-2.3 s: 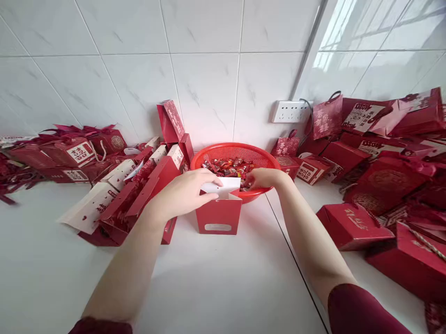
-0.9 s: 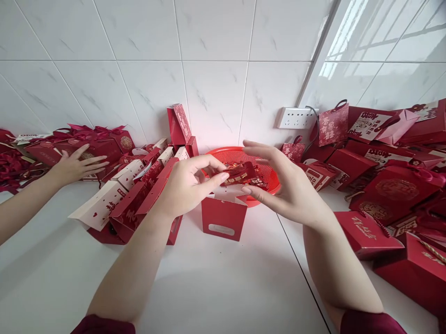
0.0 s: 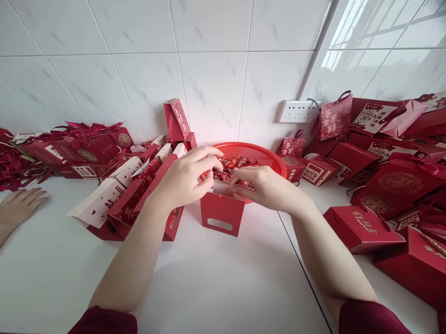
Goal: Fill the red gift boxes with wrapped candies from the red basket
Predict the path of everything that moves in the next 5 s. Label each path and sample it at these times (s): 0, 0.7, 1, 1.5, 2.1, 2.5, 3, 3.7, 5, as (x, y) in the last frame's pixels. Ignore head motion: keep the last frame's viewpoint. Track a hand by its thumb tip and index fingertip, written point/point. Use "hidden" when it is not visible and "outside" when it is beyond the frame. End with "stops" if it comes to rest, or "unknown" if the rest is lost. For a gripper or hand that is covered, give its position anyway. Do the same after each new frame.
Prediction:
red gift box with oval window: (222, 210) (208, 204) (209, 202) (226, 206) (226, 214) stops
red and white candy packet: hidden hidden hidden hidden (235, 178) (232, 178) (231, 175) (231, 170) (232, 170)
left hand: (211, 174)/(222, 176) (192, 203)/(179, 210) (194, 201)/(179, 210) (226, 195)/(231, 192) (231, 166)/(236, 178) (233, 176)/(234, 174) (233, 166)/(231, 176) (221, 156)/(227, 169) (232, 165)/(231, 175)

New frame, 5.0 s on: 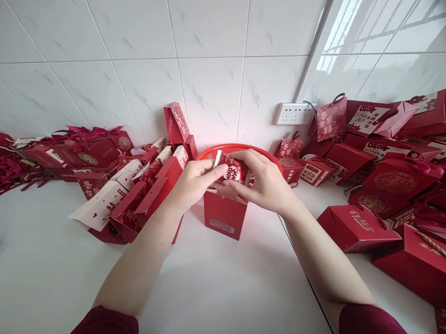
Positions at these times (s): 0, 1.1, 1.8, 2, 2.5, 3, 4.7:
red and white candy packet: (231, 171) (222, 180) (221, 183) (221, 183) (215, 187) hidden hidden
left hand: (231, 166)/(230, 176) (222, 188)/(222, 192) (228, 187)/(219, 198) (225, 191)/(220, 196) (219, 199)/(224, 190) (212, 198)/(220, 189) (223, 194)/(216, 208)
right hand: (228, 182)/(226, 161) (225, 187)/(230, 177) (225, 190)/(226, 178) (227, 188)/(223, 179) (223, 190)/(209, 177) (238, 191)/(222, 185) (239, 185)/(235, 185)

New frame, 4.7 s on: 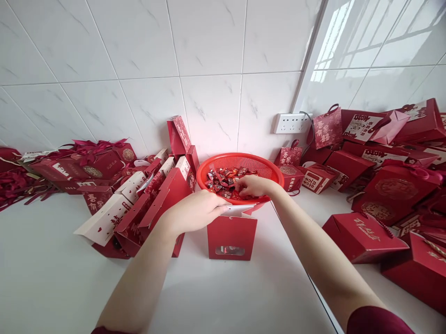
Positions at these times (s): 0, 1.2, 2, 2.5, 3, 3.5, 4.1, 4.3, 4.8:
red gift box with oval window: (231, 234) (235, 217) (235, 218) (233, 216) (235, 216) (234, 217) (235, 222) (234, 223) (235, 228)
dark red candy packet: hidden (258, 179) (267, 175) (247, 180) (245, 181) (241, 187) (246, 207) (245, 209) (246, 212)
left hand: (229, 206)/(222, 220) (234, 189)/(218, 199) (234, 189)/(218, 200) (232, 189)/(218, 202) (232, 188)/(219, 204) (231, 190)/(214, 201) (227, 217)/(230, 219) (226, 219)/(236, 213) (223, 224)/(235, 216)
right hand: (242, 195)/(238, 195) (258, 168)/(250, 170) (266, 162)/(258, 164) (256, 178)/(240, 172) (253, 181)/(247, 176) (253, 184)/(252, 183) (258, 208)/(256, 207) (254, 199)/(253, 199) (254, 198)/(253, 202)

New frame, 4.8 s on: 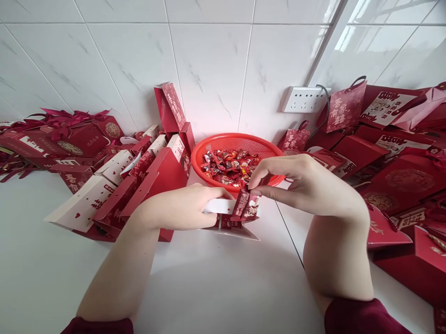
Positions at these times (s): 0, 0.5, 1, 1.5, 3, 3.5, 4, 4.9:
red gift box with oval window: (230, 220) (230, 216) (232, 214) (228, 211) (231, 209) (233, 209) stops
dark red candy packet: (245, 206) (244, 201) (241, 197) hidden hidden hidden hidden hidden
left hand: (216, 217)/(230, 207) (219, 211)/(232, 205) (227, 212)/(236, 203) (224, 187)/(219, 201) (233, 183)/(224, 189) (228, 170)/(219, 182) (233, 193)/(226, 188) unknown
right hand: (257, 190)/(254, 195) (256, 187)/(253, 189) (260, 184)/(259, 188) (257, 153)/(251, 155) (295, 149)/(287, 144) (246, 192)/(242, 186) (249, 193)/(248, 191) (241, 187)/(233, 192)

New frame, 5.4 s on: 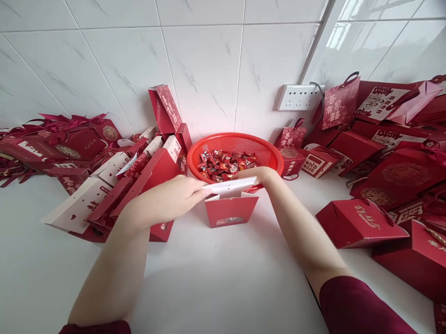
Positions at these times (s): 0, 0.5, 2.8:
red gift box with oval window: (231, 204) (231, 203) (219, 207)
left hand: (211, 188)/(205, 205) (214, 182)/(202, 199) (210, 192)/(191, 196)

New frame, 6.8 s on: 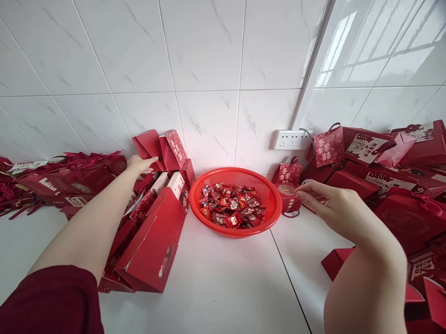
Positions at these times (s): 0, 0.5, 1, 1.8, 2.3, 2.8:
red gift box with oval window: (148, 148) (133, 134) (243, 187) hidden hidden (267, 199)
left hand: (153, 158)/(150, 159) (125, 142)/(118, 144) unknown
right hand: (300, 194)/(297, 195) (297, 195)/(294, 196) (268, 221)/(258, 177) unknown

